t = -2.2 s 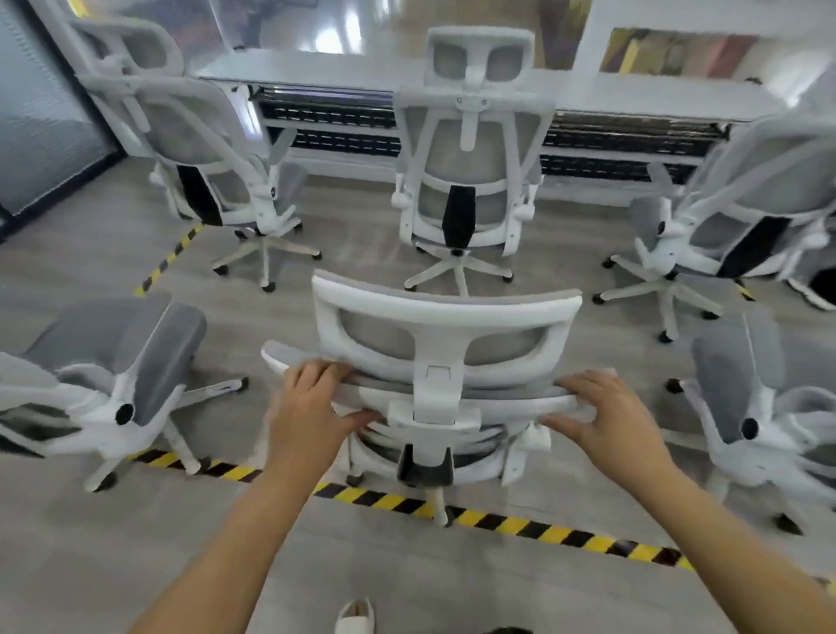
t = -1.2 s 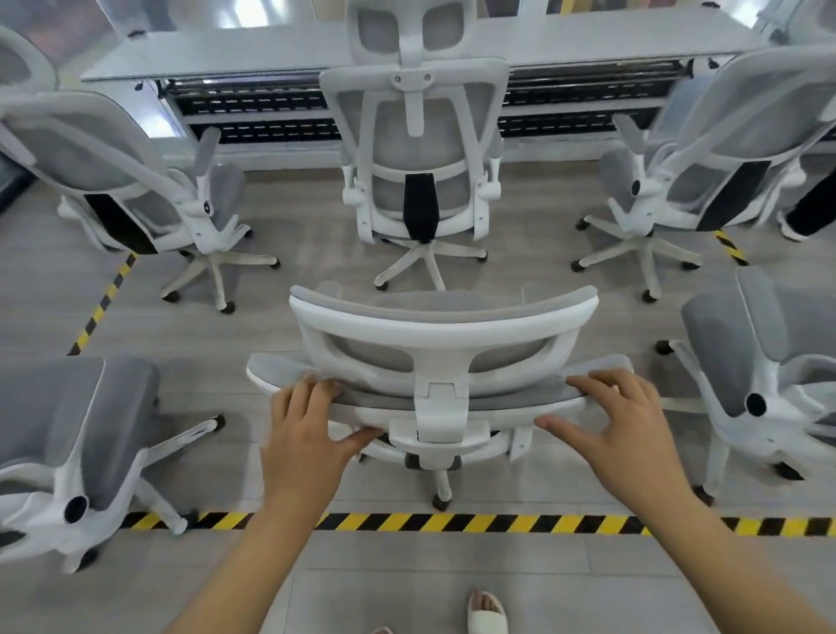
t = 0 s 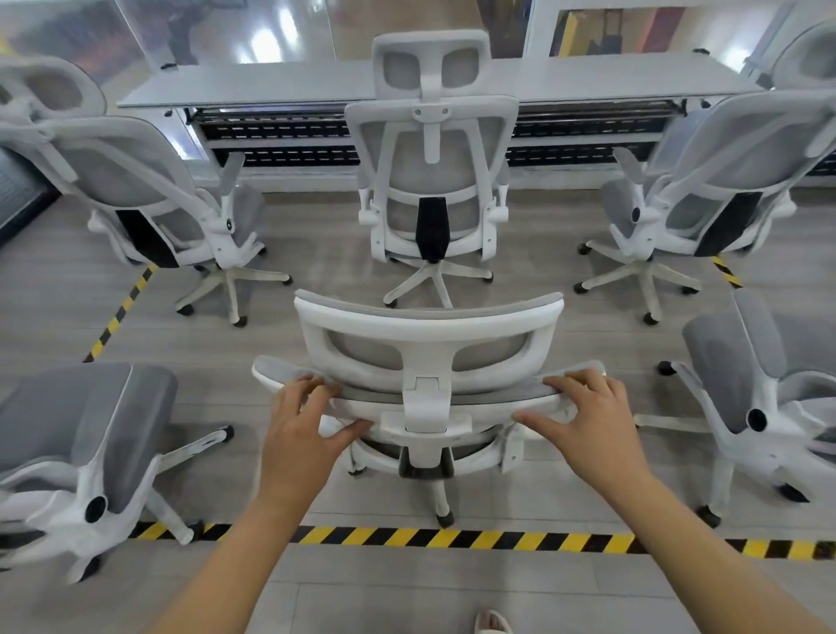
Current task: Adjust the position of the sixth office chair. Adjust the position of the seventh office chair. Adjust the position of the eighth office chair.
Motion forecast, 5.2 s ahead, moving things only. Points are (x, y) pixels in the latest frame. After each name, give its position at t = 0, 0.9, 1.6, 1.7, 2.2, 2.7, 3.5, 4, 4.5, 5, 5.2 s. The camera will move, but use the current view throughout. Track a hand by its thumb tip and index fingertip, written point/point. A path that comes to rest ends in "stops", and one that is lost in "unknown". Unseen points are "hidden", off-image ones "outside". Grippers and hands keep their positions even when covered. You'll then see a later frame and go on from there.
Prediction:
white office chair with grey mesh: (426, 408) (402, 388) stops
white office chair with grey mesh: (773, 392) (773, 392) (773, 392) (773, 392) (773, 392) outside outside (752, 333) stops
left hand: (366, 426)/(338, 395) (452, 483)/(431, 418) outside outside outside outside outside outside outside outside outside
right hand: (519, 413)/(545, 376) (636, 511)/(664, 432) outside outside outside outside outside outside outside outside outside

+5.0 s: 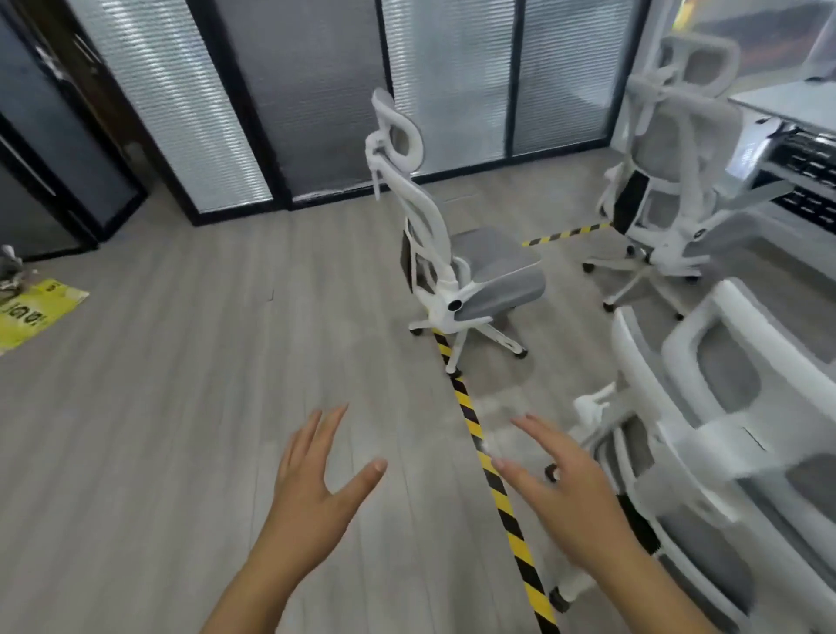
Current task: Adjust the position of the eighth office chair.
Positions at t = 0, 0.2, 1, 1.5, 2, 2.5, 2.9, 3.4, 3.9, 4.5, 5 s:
white office chair with grey mesh: (451, 255) (451, 255) (451, 255) (447, 257) (452, 264) (480, 237) (497, 228) (485, 243) (477, 229) (467, 238) (477, 243)
left hand: (379, 461)/(342, 398) (333, 365)/(302, 330) (329, 156)/(332, 132) (363, 135)/(377, 133) (367, 139)/(375, 133) (407, 129)/(412, 121) (426, 124)/(430, 117) (411, 122)/(421, 113) (421, 116)/(433, 116) (431, 121)/(434, 117) (432, 117)/(436, 118)
right hand: (497, 462)/(507, 416) (421, 338)/(427, 304) (367, 167)/(385, 163) (378, 164)/(393, 170) (380, 166)/(392, 167) (422, 151)/(433, 153) (438, 146)/(448, 148) (429, 134)/(444, 142) (428, 68)/(443, 70) (441, 69)/(448, 71) (442, 82)/(444, 83)

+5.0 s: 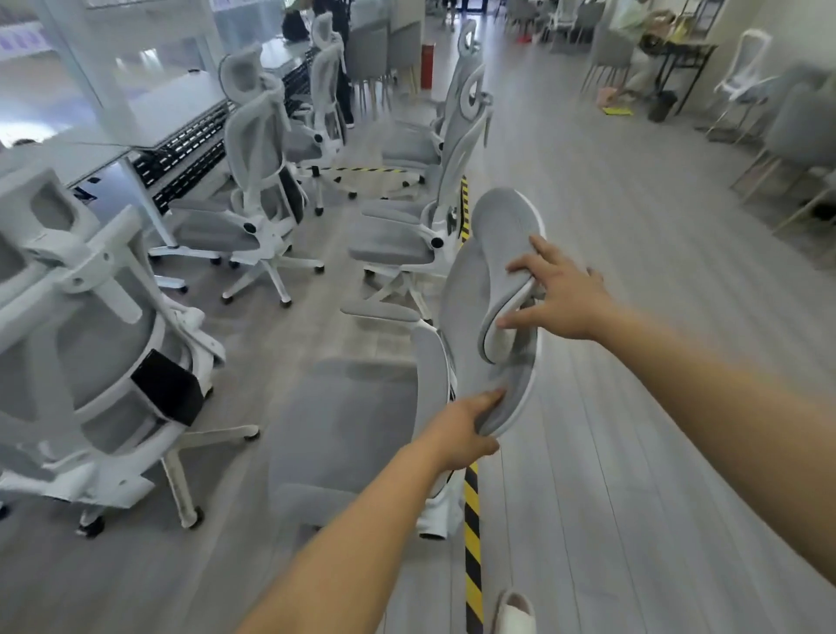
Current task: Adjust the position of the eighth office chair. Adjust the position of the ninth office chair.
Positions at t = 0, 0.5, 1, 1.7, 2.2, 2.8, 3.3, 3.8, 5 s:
white office chair with grey mesh: (425, 209) (425, 209) (425, 209) (425, 209) (425, 209) (425, 209) (443, 187) (436, 200) (439, 190)
white office chair with grey mesh: (438, 379) (430, 376) (423, 295) stops
left hand: (497, 445)/(500, 385) (499, 440)/(500, 381) (595, 380)/(591, 347) (625, 245)/(607, 221) (581, 167)/(569, 154) (511, 120)/(495, 107) (492, 110)/(478, 115) (485, 114)/(476, 116) (483, 116)/(472, 119)
right hand: (497, 325)/(506, 273) (496, 319)/(507, 266) (588, 285)/(590, 239) (692, 218)/(691, 198) (647, 151)/(642, 141) (531, 95)/(521, 89) (485, 96)/(472, 94) stops

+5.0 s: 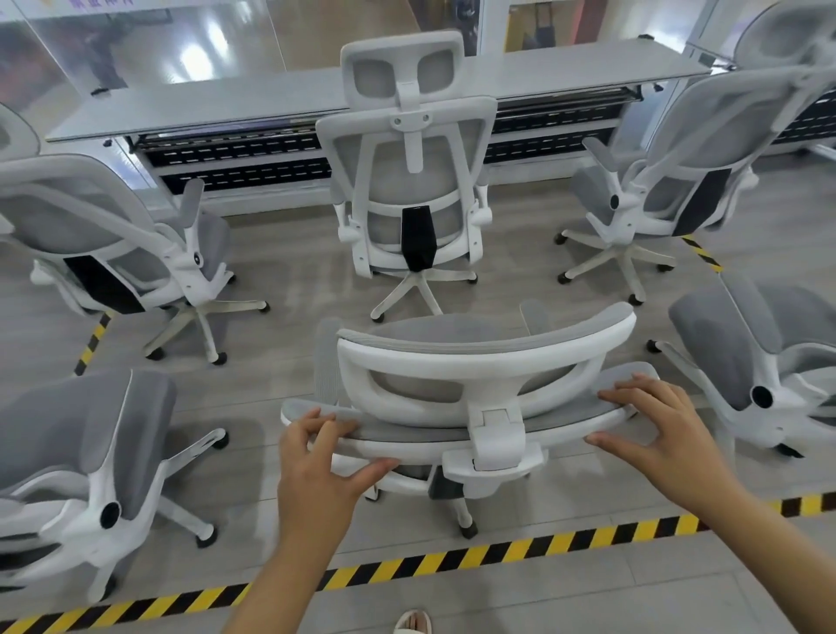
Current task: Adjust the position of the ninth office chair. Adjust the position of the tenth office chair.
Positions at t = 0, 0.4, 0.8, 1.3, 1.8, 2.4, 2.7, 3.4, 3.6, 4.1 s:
white office chair with grey mesh: (464, 431) (464, 421) (427, 383) stops
white office chair with grey mesh: (777, 366) (777, 366) (777, 366) (777, 366) (777, 366) outside outside outside outside outside
left hand: (392, 464)/(362, 432) (392, 466)/(362, 427) (651, 432)/(605, 316) outside outside outside outside outside outside outside
right hand: (595, 437)/(597, 394) (595, 436)/(597, 389) (750, 530)/(780, 434) outside outside outside outside outside outside outside

